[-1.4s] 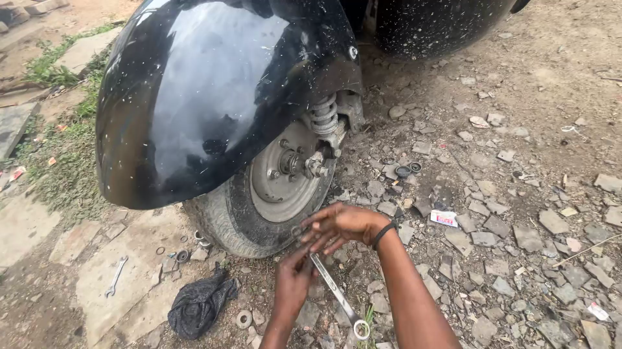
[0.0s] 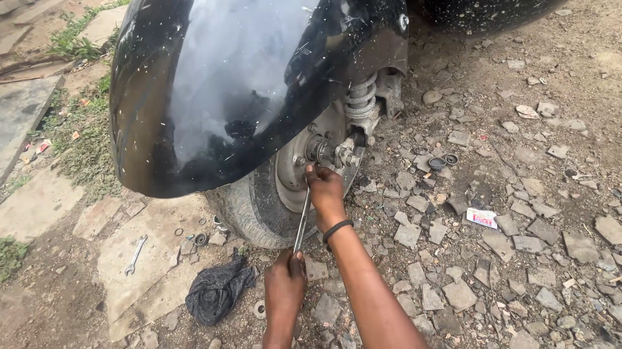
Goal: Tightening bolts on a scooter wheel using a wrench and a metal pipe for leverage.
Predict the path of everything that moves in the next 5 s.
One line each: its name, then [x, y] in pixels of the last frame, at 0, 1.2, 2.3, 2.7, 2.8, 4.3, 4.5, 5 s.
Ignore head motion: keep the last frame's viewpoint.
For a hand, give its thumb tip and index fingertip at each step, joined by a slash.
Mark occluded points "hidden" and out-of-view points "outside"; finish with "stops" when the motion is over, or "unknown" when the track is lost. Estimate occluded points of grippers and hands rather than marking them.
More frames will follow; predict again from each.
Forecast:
long ring wrench: [303, 221] [305, 213] [267, 222] [272, 211] [271, 205] [277, 187] [271, 187] [285, 173]
dark cloth rag: [218, 292] [218, 292] [218, 292] [259, 272] [283, 258] [255, 206] [248, 217] [253, 206]
left hand: [299, 256]/[304, 261] [305, 242]/[311, 252] [216, 294]/[227, 262] [216, 268]/[217, 278] [244, 252]/[250, 254] [258, 210]/[269, 214] [246, 218]/[254, 219] [247, 228]/[260, 227]
right hand: [307, 166]/[301, 176] [305, 170]/[305, 168] [265, 249]/[265, 263] [264, 254]/[260, 261] [262, 252]/[260, 252] [267, 208]/[255, 211] [255, 218]/[241, 220] [266, 215]/[247, 228]

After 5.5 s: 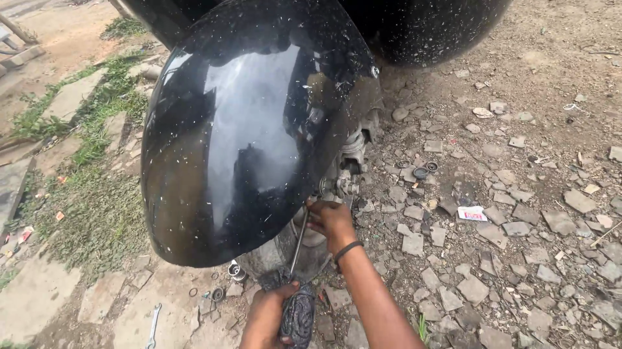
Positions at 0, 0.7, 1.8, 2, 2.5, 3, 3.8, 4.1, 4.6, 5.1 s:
long ring wrench: [299, 244] [315, 253] [328, 255] [327, 258] [326, 244] [324, 237] [294, 235] [313, 229] [322, 237] [319, 243]
dark cloth rag: [295, 308] [313, 299] [330, 295] [337, 299] [331, 297] [323, 281] [283, 286] [298, 283] [287, 320] outside
left hand: [295, 285]/[297, 295] [320, 290]/[317, 293] [336, 288]/[333, 278] [337, 281]/[337, 272] [334, 276]/[340, 275] [336, 274]/[339, 275] [320, 266]/[328, 268] [319, 265]/[326, 266] [289, 307]/[287, 297] outside
right hand: [314, 204]/[310, 205] [313, 206]/[312, 204] [316, 206]/[322, 196] [314, 203]/[322, 196] [342, 277]/[342, 279] [345, 275]/[336, 284] [324, 270]/[309, 278] [322, 269]/[307, 277] [328, 259]/[314, 273] [316, 261]/[322, 275]

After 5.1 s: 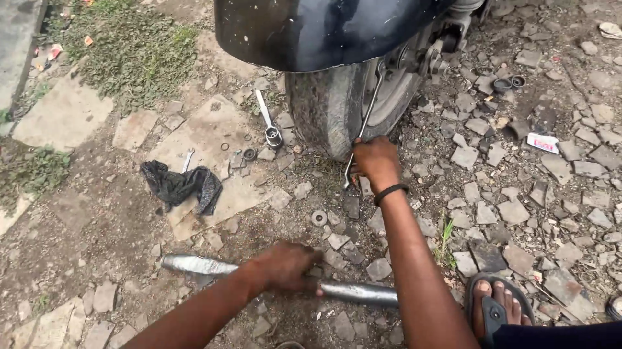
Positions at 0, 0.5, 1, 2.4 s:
metal pipe: [316, 287] [305, 271] [294, 253] [306, 238]
left hand: [321, 292]/[316, 268] [297, 283]/[303, 263] [293, 275]/[287, 244] [309, 244]/[299, 226]

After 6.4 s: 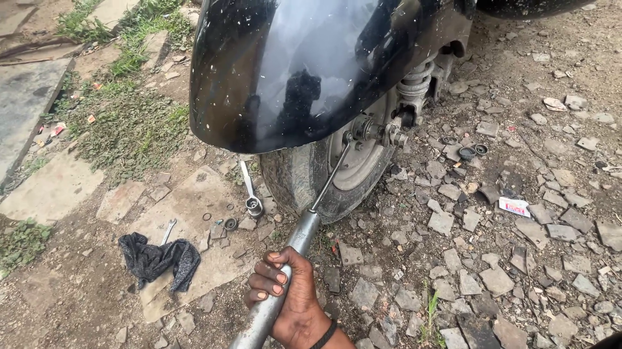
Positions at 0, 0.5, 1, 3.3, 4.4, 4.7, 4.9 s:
long ring wrench: [330, 178] [324, 171] [324, 167] [361, 181] [352, 181] stops
metal pipe: [264, 312] [243, 316] [219, 314] [313, 287] stops
right hand: [272, 251]/[285, 269] [267, 236]/[275, 249] [257, 228]/[269, 247] [353, 202]/[347, 207] [350, 210]/[355, 189] [352, 205]/[358, 190] [352, 202]/[356, 189]

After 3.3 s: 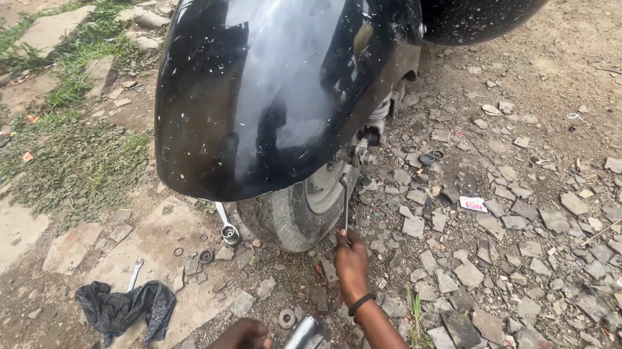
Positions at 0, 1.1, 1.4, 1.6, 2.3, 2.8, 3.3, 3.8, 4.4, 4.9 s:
long ring wrench: [346, 208] [336, 207] [338, 204] [338, 203] [340, 210] [340, 210] [348, 207] [337, 206] [333, 206] [328, 204]
left hand: [267, 339]/[260, 329] [342, 248]/[326, 266] [335, 248]/[325, 254] [338, 250]/[336, 252] [341, 246]/[339, 254] [341, 246]/[344, 252] [350, 245]/[350, 245] [340, 245]/[342, 253] [335, 241]/[337, 249] [334, 247]/[340, 253]
right hand: [341, 232]/[334, 236] [336, 237]/[339, 215] [338, 230]/[341, 214] [337, 229]/[340, 214] [342, 170]/[343, 164] [340, 166]/[345, 163] [344, 167]/[347, 162] [344, 165]/[346, 163] [341, 168]/[343, 169] [336, 247]/[322, 256]

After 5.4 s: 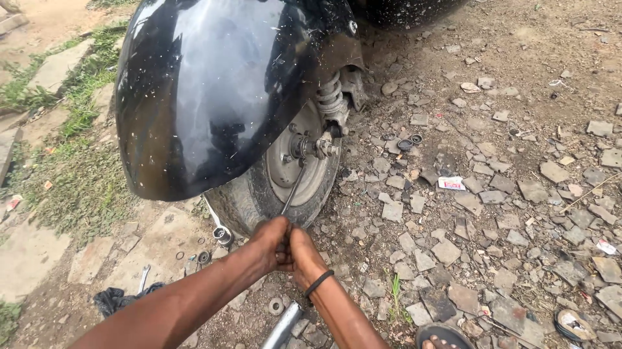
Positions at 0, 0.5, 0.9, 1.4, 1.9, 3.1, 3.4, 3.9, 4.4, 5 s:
long ring wrench: [290, 199] [294, 200] [298, 205] [309, 206] [318, 207] [320, 206] [317, 209] [325, 208] [313, 206] [314, 206]
left hand: [288, 227]/[296, 237] [288, 220]/[283, 228] [297, 227]/[300, 235] [309, 234]/[310, 248] [323, 242]/[324, 254] [324, 248]/[324, 251] [320, 248]/[325, 252] [333, 248]/[337, 251] [313, 248]/[318, 253] [303, 296]/[297, 267]
right hand: [294, 229]/[279, 237] [287, 219]/[282, 232] [311, 171]/[311, 177] [315, 171]/[313, 171] [312, 174]/[317, 170] [316, 170]/[321, 167] [313, 169]/[319, 167] [317, 170]/[322, 165] [312, 166]/[319, 166] [315, 234]/[311, 240]

